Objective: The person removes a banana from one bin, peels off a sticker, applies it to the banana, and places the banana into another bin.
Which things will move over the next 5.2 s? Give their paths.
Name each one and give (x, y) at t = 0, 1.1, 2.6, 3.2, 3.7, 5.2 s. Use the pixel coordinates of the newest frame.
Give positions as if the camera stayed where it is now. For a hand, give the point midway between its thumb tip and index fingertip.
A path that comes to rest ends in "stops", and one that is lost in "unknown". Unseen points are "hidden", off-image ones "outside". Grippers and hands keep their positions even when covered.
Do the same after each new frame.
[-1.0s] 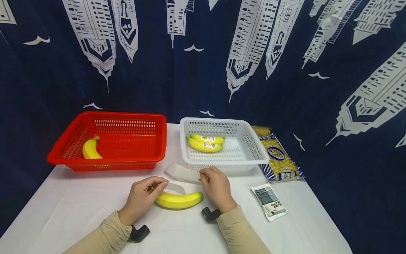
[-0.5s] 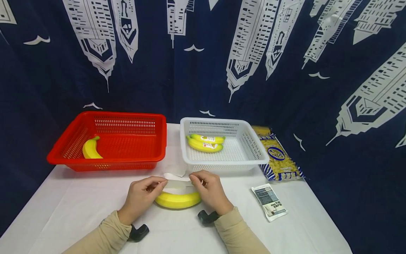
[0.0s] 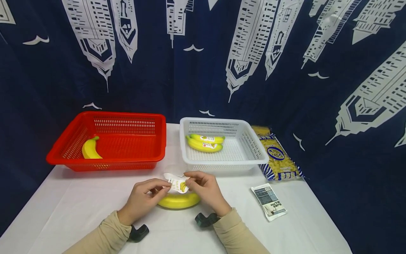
white sticker with banana picture: (178, 185) (177, 199) (177, 195) (177, 196) (178, 197) (180, 201)
left hand: (174, 189) (176, 195) (178, 194) (177, 197) (178, 199) (175, 200)
right hand: (189, 180) (185, 197) (182, 190) (184, 189) (185, 192) (192, 201)

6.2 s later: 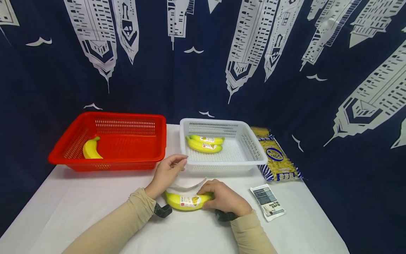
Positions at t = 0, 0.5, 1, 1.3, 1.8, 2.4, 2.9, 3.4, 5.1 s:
yellow banana: (188, 202) (202, 198) (211, 150) (206, 154) (203, 155) (203, 155) (203, 155) (203, 155) (208, 154)
white sticker with banana picture: (190, 201) (208, 197) (215, 150) (208, 151) stops
left hand: (191, 160) (191, 160) (192, 160) (191, 160) (191, 160) (192, 161) (191, 161) (191, 161) (102, 127)
right hand: (204, 202) (220, 197) (226, 154) (221, 152) (220, 153) (221, 156) (222, 155) (221, 151) (162, 160)

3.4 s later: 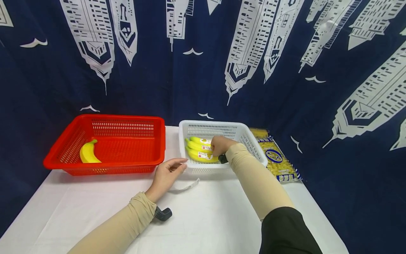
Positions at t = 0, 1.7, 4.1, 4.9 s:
yellow banana: (88, 152) (88, 152) hidden (137, 137)
left hand: (191, 163) (100, 130) unknown
right hand: (220, 153) (161, 163) (161, 163) (171, 148)

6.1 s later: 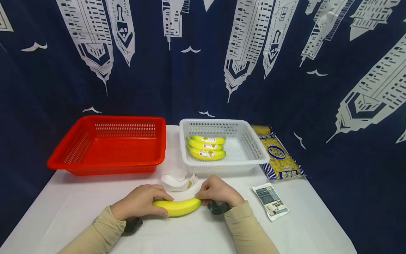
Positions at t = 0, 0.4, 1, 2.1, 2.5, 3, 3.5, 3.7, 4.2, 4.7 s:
white sticker with banana picture: (189, 183) (188, 184) (189, 187) (174, 190) (172, 189) (172, 190) (167, 188) (168, 179) (172, 188) (172, 188)
white sticker backing strip: (178, 183) (177, 183) (176, 185) (178, 182) (178, 181) (181, 186) (173, 190) (173, 185) (172, 188) (173, 189)
left hand: (175, 210) (176, 209) (177, 204) (176, 191) (175, 189) (173, 187) (171, 181) (171, 181) (176, 190) (174, 190)
right hand: (204, 199) (194, 182) (192, 185) (185, 186) (184, 186) (189, 178) (183, 190) (182, 186) (178, 190) (178, 190)

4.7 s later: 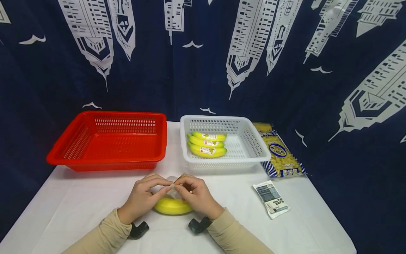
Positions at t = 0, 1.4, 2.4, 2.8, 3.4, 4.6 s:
white sticker with banana picture: (173, 186) (165, 171) (166, 177) (174, 187) (177, 197) (177, 200)
white sticker backing strip: (174, 187) (180, 172) stops
left hand: (175, 187) (161, 176) (160, 179) (170, 192) (174, 190) (178, 199)
right hand: (179, 188) (192, 174) (186, 173) (183, 180) (187, 193) (185, 202)

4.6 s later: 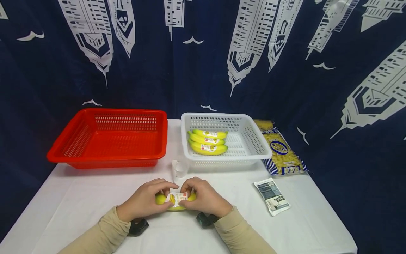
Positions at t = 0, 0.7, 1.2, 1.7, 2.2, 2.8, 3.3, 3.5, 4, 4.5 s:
yellow banana: (176, 202) (176, 201) (176, 200) (176, 201) (176, 201) (177, 202) (178, 200) (182, 200) (198, 199) (209, 190)
white sticker with banana picture: (178, 198) (178, 196) (178, 196) (177, 198) (177, 199) (179, 199) (181, 200) (183, 200) (203, 199) (214, 189)
left hand: (179, 197) (178, 199) (179, 200) (180, 199) (179, 201) (179, 200) (180, 195) (178, 175) (193, 155) (194, 156)
right hand: (186, 199) (187, 196) (186, 190) (185, 197) (186, 198) (187, 200) (190, 202) (194, 201) (213, 199) (222, 188)

